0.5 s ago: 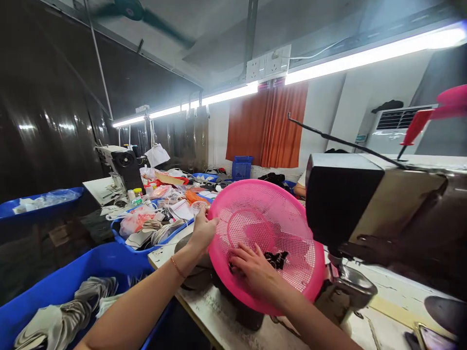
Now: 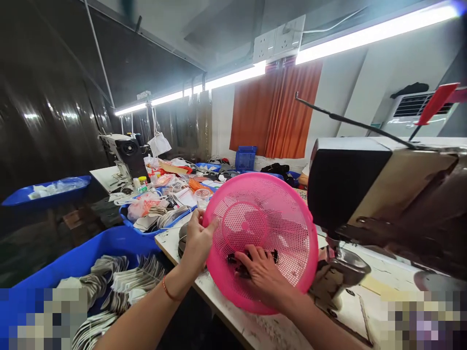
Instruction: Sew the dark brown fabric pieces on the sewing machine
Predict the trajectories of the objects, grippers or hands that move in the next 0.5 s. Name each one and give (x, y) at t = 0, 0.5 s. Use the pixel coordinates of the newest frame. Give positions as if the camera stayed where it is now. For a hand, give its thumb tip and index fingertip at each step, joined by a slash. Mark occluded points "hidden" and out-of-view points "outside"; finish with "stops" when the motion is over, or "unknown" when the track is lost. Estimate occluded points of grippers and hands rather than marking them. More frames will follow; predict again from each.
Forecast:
pink plastic mesh basket: (260, 241) (259, 252)
bunch of small black pieces: (253, 260) (258, 270)
left hand: (218, 217)/(210, 218) (218, 236)/(210, 240)
right hand: (238, 271)/(233, 256) (246, 279)/(242, 272)

